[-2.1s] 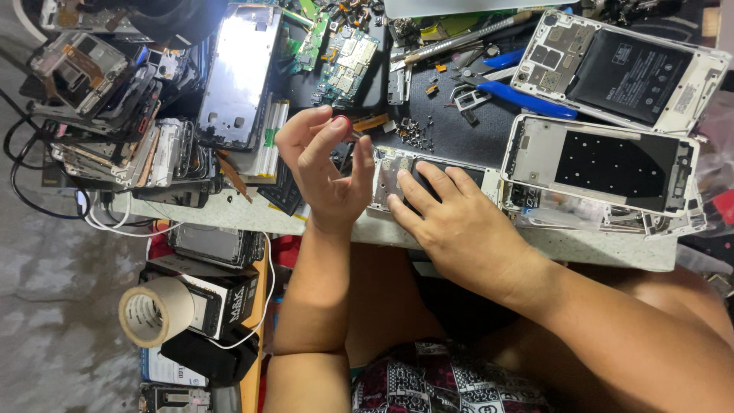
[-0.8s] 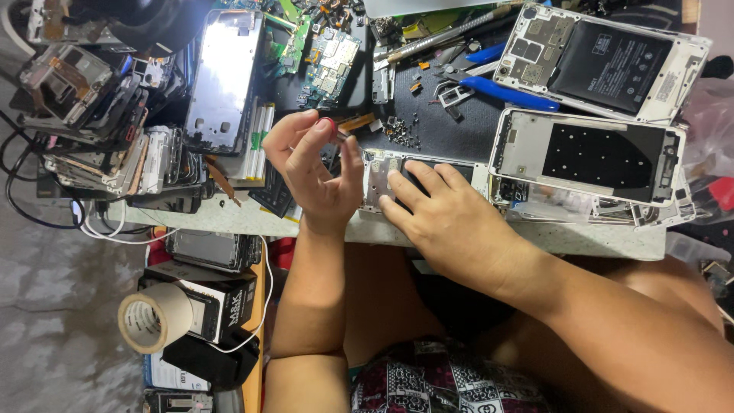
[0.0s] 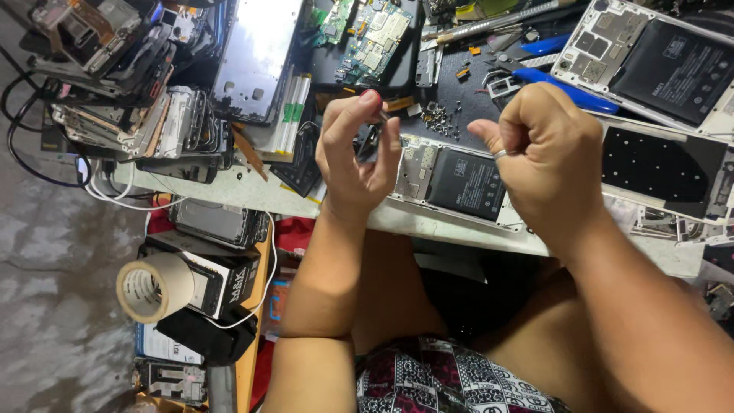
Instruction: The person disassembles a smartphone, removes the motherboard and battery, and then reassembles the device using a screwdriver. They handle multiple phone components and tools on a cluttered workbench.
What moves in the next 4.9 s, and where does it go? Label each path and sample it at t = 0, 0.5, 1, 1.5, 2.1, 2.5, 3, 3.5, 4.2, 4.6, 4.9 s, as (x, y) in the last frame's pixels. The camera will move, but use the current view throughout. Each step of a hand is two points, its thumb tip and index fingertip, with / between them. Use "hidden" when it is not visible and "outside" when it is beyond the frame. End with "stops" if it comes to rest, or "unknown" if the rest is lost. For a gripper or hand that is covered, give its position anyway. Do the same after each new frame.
red-capped precision screwdriver: (382, 112) (382, 116) (367, 117) (362, 130) (385, 137) (345, 117) (374, 116) (381, 117) (399, 123) (412, 128) (419, 131)
left hand: (394, 114)/(366, 97) (393, 119)/(366, 97) (375, 110)/(350, 94) (342, 136)/(306, 113) (368, 134)/(334, 90) (359, 122)/(296, 96) (387, 116)/(348, 87) (395, 115)/(360, 89) (410, 128)/(379, 98) (421, 135)/(398, 106) (420, 136)/(406, 108)
right hand: (476, 127)/(517, 144) (430, 169)/(432, 146) (430, 171)/(432, 147) (431, 159)/(434, 134) (430, 154)/(432, 145) (431, 159)/(433, 153) (427, 176)/(428, 163) (429, 176)/(429, 163) (440, 219)/(443, 175) (458, 204)/(442, 175) (456, 204)/(444, 179)

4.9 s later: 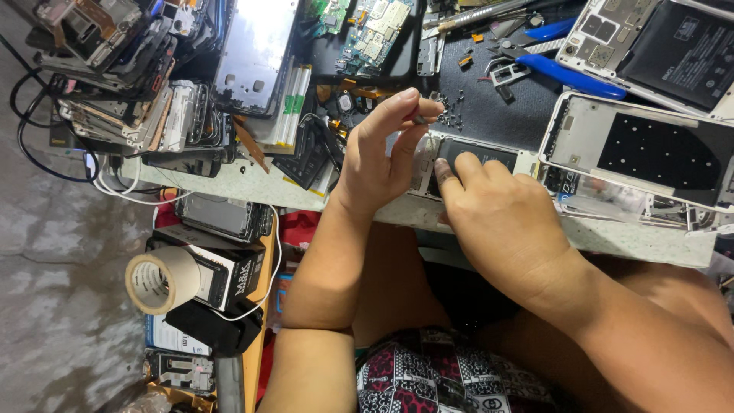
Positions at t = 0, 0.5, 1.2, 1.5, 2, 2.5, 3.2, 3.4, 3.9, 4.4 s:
red-capped precision screwdriver: (420, 119) (431, 119) (437, 122) (445, 126) (436, 119) (442, 118) (439, 125) (440, 126) (441, 128) (435, 119)
left hand: (422, 125)/(406, 95) (438, 129)/(418, 101) (441, 125)/(428, 99) (443, 124)/(436, 98) (440, 121)/(425, 96) (441, 119)/(430, 94) (451, 125)/(431, 93) (446, 125)/(434, 99) (445, 125)/(435, 98) (445, 123)/(425, 92)
right hand: (459, 195)/(447, 170) (466, 209)/(460, 188) (460, 204)/(449, 164) (462, 203)/(460, 187) (451, 187)/(448, 158) (457, 161)/(477, 108) (459, 153)/(469, 59) (461, 153)/(463, 66) (465, 151)/(457, 67) (464, 152)/(458, 71)

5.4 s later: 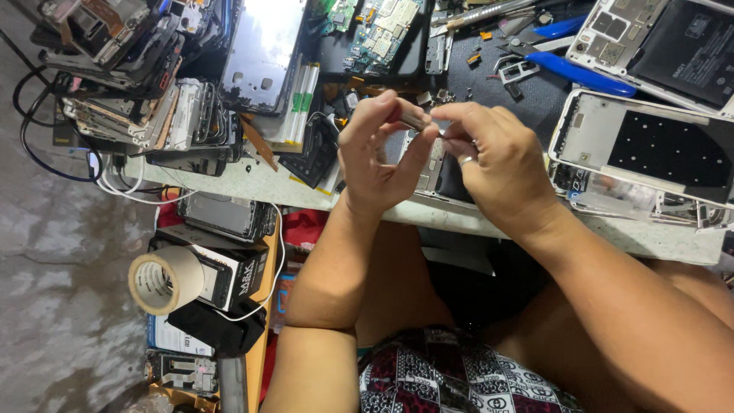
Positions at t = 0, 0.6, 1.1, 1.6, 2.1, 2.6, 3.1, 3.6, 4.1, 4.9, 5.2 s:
red-capped precision screwdriver: (414, 120) (435, 130) (431, 124) (428, 124) (428, 122) (435, 121) (438, 122) (434, 122) (431, 127) (441, 126) (444, 127)
opened white smartphone with black battery: (468, 174) (468, 172) (461, 167) (461, 163) (461, 161) stops
left hand: (430, 130)/(382, 96) (447, 139)/(430, 106) (437, 130)/(420, 101) (442, 133)/(418, 103) (438, 129)/(416, 104) (439, 131)/(425, 99) (436, 133)/(426, 108) (437, 127)/(423, 100) (444, 127)/(427, 99) (446, 128)/(437, 106) (445, 128)/(438, 108)
right hand: (450, 143)/(438, 115) (456, 208)/(455, 137) (437, 190)/(446, 124) (435, 191)/(446, 131) (439, 190)/(446, 129) (437, 189)/(446, 131) (437, 190)/(450, 133) (439, 190)/(445, 129) (439, 189)/(446, 136) (441, 191)/(452, 132) (440, 192)/(452, 129)

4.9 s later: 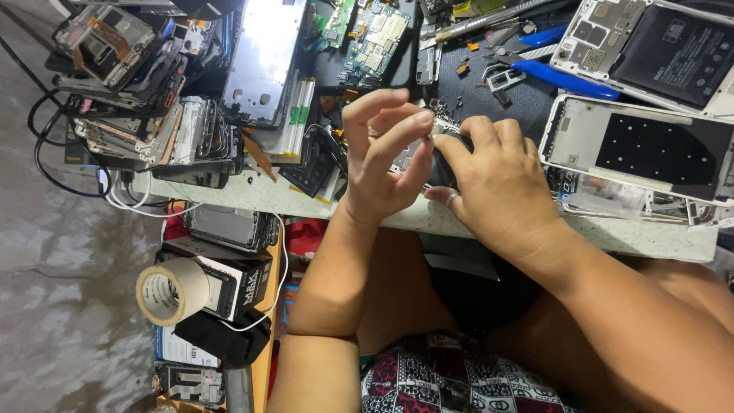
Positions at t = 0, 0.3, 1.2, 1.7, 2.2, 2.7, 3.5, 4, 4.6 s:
red-capped precision screwdriver: (428, 134) (430, 135) (413, 125) (411, 124) (382, 127) (365, 131) (374, 106) (394, 110) (412, 111)
left hand: (433, 136)/(421, 115) (432, 136)/(422, 117) (429, 131)/(397, 98) (425, 131)/(392, 97) (402, 129)/(360, 106) (383, 125)/(334, 105) (394, 109)/(352, 84) (398, 115)/(375, 86) (408, 119)/(396, 101)
right hand: (433, 197)/(440, 140) (432, 198)/(441, 137) (432, 197)/(438, 134) (432, 191)/(435, 134) (430, 182)/(431, 150) (431, 155)/(442, 153) (428, 159)/(437, 150) (430, 162)/(427, 139) (429, 161)/(421, 136)

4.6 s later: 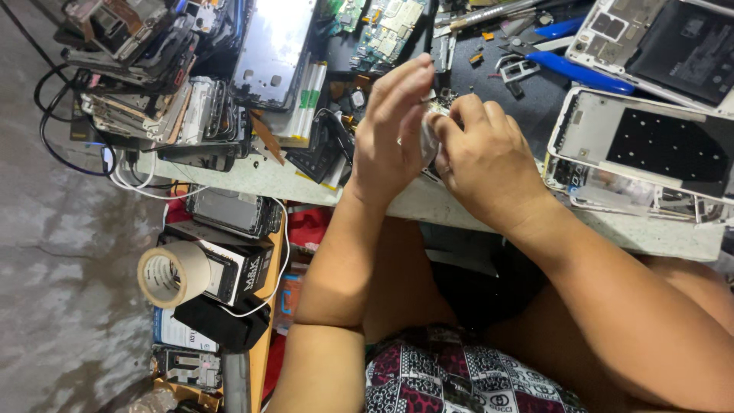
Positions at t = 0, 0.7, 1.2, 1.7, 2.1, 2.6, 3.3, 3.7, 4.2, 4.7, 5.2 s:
red-capped precision screwdriver: (427, 94) (411, 97) (403, 99) (405, 97) (407, 98) (408, 98) (382, 101) (379, 109) (370, 132) stops
left hand: (421, 103)/(411, 82) (422, 94)/(402, 70) (417, 97)/(394, 75) (411, 97)/(395, 72) (415, 100)/(395, 73) (417, 99)/(393, 68) (400, 107)/(351, 81) (390, 114)/(352, 96) (384, 137)/(344, 115) (389, 130)/(351, 114) (395, 132)/(353, 110)
right hand: (440, 148)/(433, 122) (442, 150)/(427, 119) (441, 155)/(425, 119) (440, 155)/(426, 120) (439, 154)/(430, 121) (439, 152)/(434, 116) (438, 147)/(434, 115) (420, 175)/(433, 113) stops

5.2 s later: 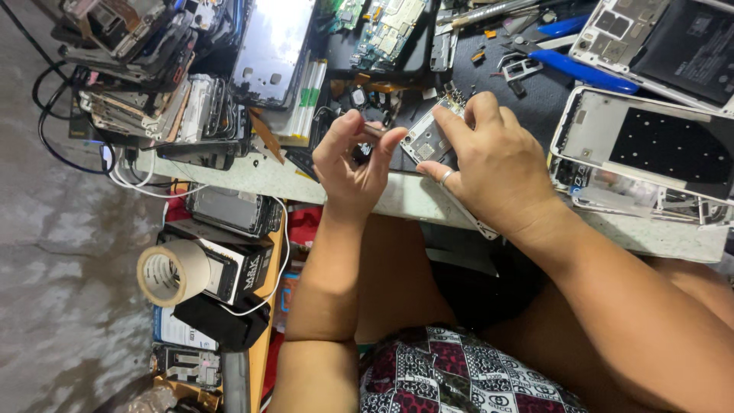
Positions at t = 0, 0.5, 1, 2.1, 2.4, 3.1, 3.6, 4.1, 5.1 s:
red-capped precision screwdriver: (373, 131) (383, 129) (383, 133) (377, 132) (378, 134) (382, 136) (395, 139) (392, 137) (396, 143)
left hand: (398, 130)/(356, 108) (392, 133)/(359, 118) (395, 134)/(363, 121) (395, 134)/(358, 117) (396, 133)/(354, 110) (399, 141)/(354, 117) (401, 147)/(378, 121) (403, 144)/(365, 121) (411, 145)/(372, 125)

